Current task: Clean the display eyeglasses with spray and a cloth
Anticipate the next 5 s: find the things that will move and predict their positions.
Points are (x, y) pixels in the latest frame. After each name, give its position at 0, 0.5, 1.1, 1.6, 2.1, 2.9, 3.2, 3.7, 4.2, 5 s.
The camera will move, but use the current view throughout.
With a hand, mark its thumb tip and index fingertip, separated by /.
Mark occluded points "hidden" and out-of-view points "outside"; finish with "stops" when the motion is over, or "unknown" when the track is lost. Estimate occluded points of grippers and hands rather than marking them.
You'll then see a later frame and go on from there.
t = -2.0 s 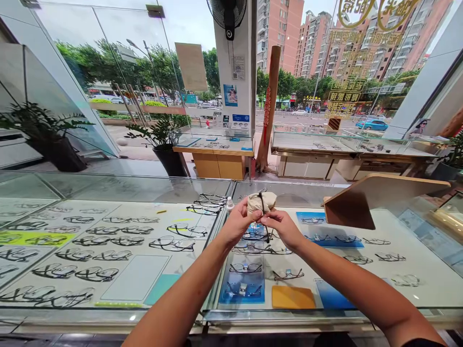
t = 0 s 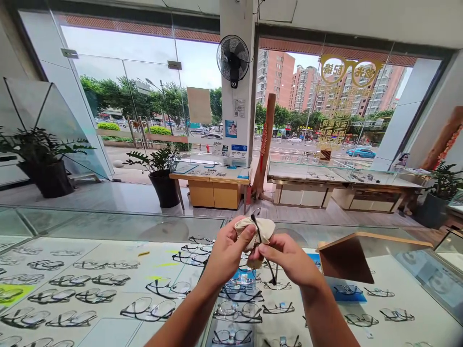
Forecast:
dark thin-rimmed eyeglasses: (260, 243) (256, 245) (275, 228) (268, 229) (271, 226) (269, 228) (271, 238) (288, 280) (270, 283) (256, 237)
beige cleaning cloth: (257, 229) (254, 233) (272, 253) (260, 239) (261, 238) (260, 241) (259, 246) (257, 318) (288, 336) (288, 336)
left hand: (255, 226)/(253, 234) (249, 220)/(249, 232) (268, 232)/(275, 243) (270, 231)/(268, 236) (272, 236)/(270, 237) (270, 239)/(272, 235) (264, 235)/(271, 245) (253, 304)/(256, 309) outside/(277, 313) (264, 252)/(244, 221)
right hand: (257, 248)/(252, 259) (253, 249)/(247, 259) (273, 221)/(266, 228) (268, 223)/(264, 227) (270, 223)/(267, 227) (269, 224)/(266, 226) (270, 235)/(268, 238) (294, 279)/(289, 283) (298, 294)/(294, 301) (272, 233)/(275, 246)

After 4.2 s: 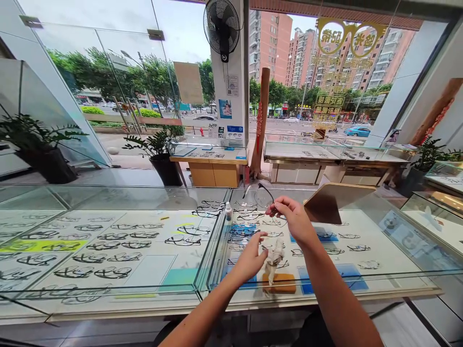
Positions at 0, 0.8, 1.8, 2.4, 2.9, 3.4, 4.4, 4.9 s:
dark thin-rimmed eyeglasses: (259, 200) (250, 178) (249, 170) stops
left hand: (266, 249)/(267, 234) (256, 186)/(242, 169) (244, 175)/(232, 165) (243, 175)/(231, 166) (243, 175)/(231, 165) (243, 175)/(232, 166) (244, 174)/(232, 162) (243, 174)/(233, 162)
right hand: (275, 203)/(273, 209) (260, 176)/(262, 183) (260, 176)/(266, 167) (259, 175)/(265, 165) (260, 175)/(266, 166) (261, 176)/(268, 166) (272, 167)/(270, 166) (273, 167)/(270, 166)

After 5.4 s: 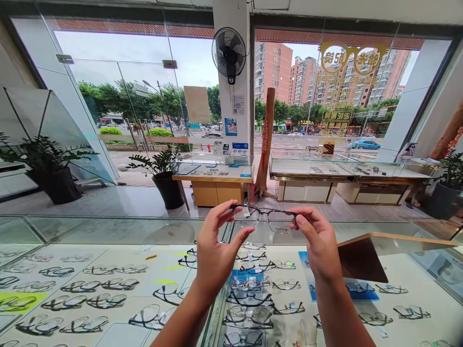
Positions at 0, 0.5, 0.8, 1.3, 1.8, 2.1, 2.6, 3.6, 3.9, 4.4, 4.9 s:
dark thin-rimmed eyeglasses: (263, 217) (262, 216) (264, 216) (262, 216) (260, 227) (261, 227) (262, 217) (208, 272) (198, 269) hidden hidden
left hand: (251, 226)/(234, 204) (250, 225)/(234, 200) (250, 226)/(235, 201) (250, 227)/(232, 202) (256, 235)/(249, 207) (259, 238)/(249, 202) (264, 229)/(265, 230) (199, 282)/(198, 285) (178, 280)/(180, 279) (187, 277)/(192, 277) (197, 263)/(201, 261)
right hand: (297, 216)/(292, 212) (295, 217)/(291, 213) (298, 217)/(292, 213) (297, 217)/(292, 214) (273, 226)/(269, 229) (270, 230)/(265, 235) (268, 229)/(262, 227) (280, 319)/(281, 326) (311, 341)/(308, 337) stops

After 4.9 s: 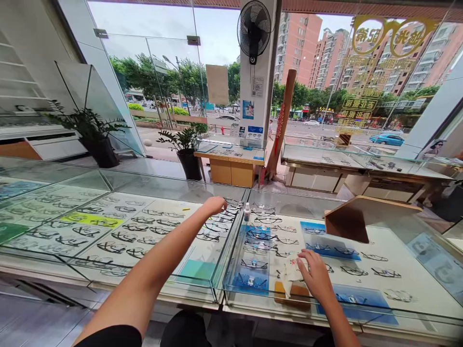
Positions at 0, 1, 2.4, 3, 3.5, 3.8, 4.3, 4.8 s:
black-framed eyeglasses: (230, 205) (244, 193) (273, 213) stops
left hand: (223, 211)/(225, 210) (243, 196)/(239, 198) (273, 216)/(272, 217) (270, 212)/(269, 216) (272, 215)/(270, 218) (272, 215)/(270, 218) (270, 214)/(269, 216) (268, 211)/(267, 213)
right hand: (299, 259)/(297, 259) (295, 232)/(292, 231) (277, 218)/(277, 222) (289, 211)/(287, 212) (278, 218)/(274, 213) (277, 218)/(272, 215) (278, 218)/(276, 217) (279, 217)/(279, 222)

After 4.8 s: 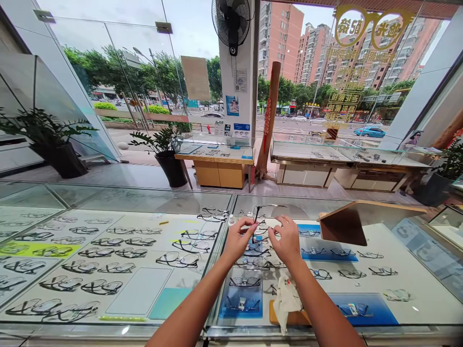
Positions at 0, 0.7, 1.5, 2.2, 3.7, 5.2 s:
black-framed eyeglasses: (260, 224) (264, 227) (277, 219) (280, 217) (261, 235) (274, 225)
small white spray bottle: (231, 223) (231, 223) (233, 223) (230, 218) (246, 231) (232, 221)
left hand: (256, 225)/(256, 227) (261, 230)/(258, 234) (240, 220)/(232, 208) (236, 214)/(238, 219) (252, 225)/(249, 235) (242, 224)/(238, 221)
right hand: (270, 229)/(271, 236) (260, 237)/(258, 228) (271, 226)/(269, 222) (274, 223)/(273, 225) (258, 239)/(258, 244) (273, 225)/(273, 231)

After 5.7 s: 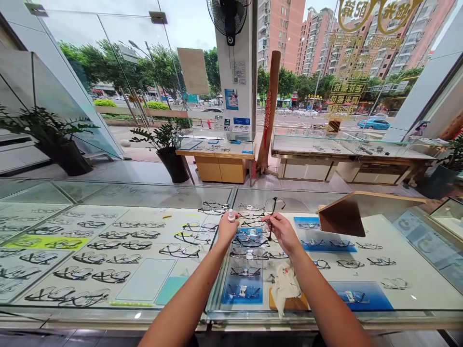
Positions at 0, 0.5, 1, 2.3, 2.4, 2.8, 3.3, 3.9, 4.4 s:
black-framed eyeglasses: (273, 217) (273, 216) (273, 216) (286, 208) (285, 208) (278, 211) (263, 225) (266, 224) (269, 222)
beige cleaning cloth: (284, 287) (284, 287) (284, 287) (277, 262) (272, 250) (257, 214) (255, 218) (256, 217) (252, 215)
left hand: (239, 223)/(238, 217) (237, 223)/(237, 217) (236, 223)/(236, 216) (276, 246)/(272, 251) (269, 232)/(264, 239) (249, 212)/(248, 216) (249, 214)/(249, 220) (254, 220)/(262, 218) (251, 216)/(251, 206)
right hand: (271, 217)/(271, 223) (271, 217)/(271, 222) (271, 217)/(270, 223) (283, 209)/(281, 212) (283, 209)/(282, 213) (276, 215)/(275, 219) (261, 228)/(260, 234) (266, 225)/(264, 231) (270, 223)/(268, 229)

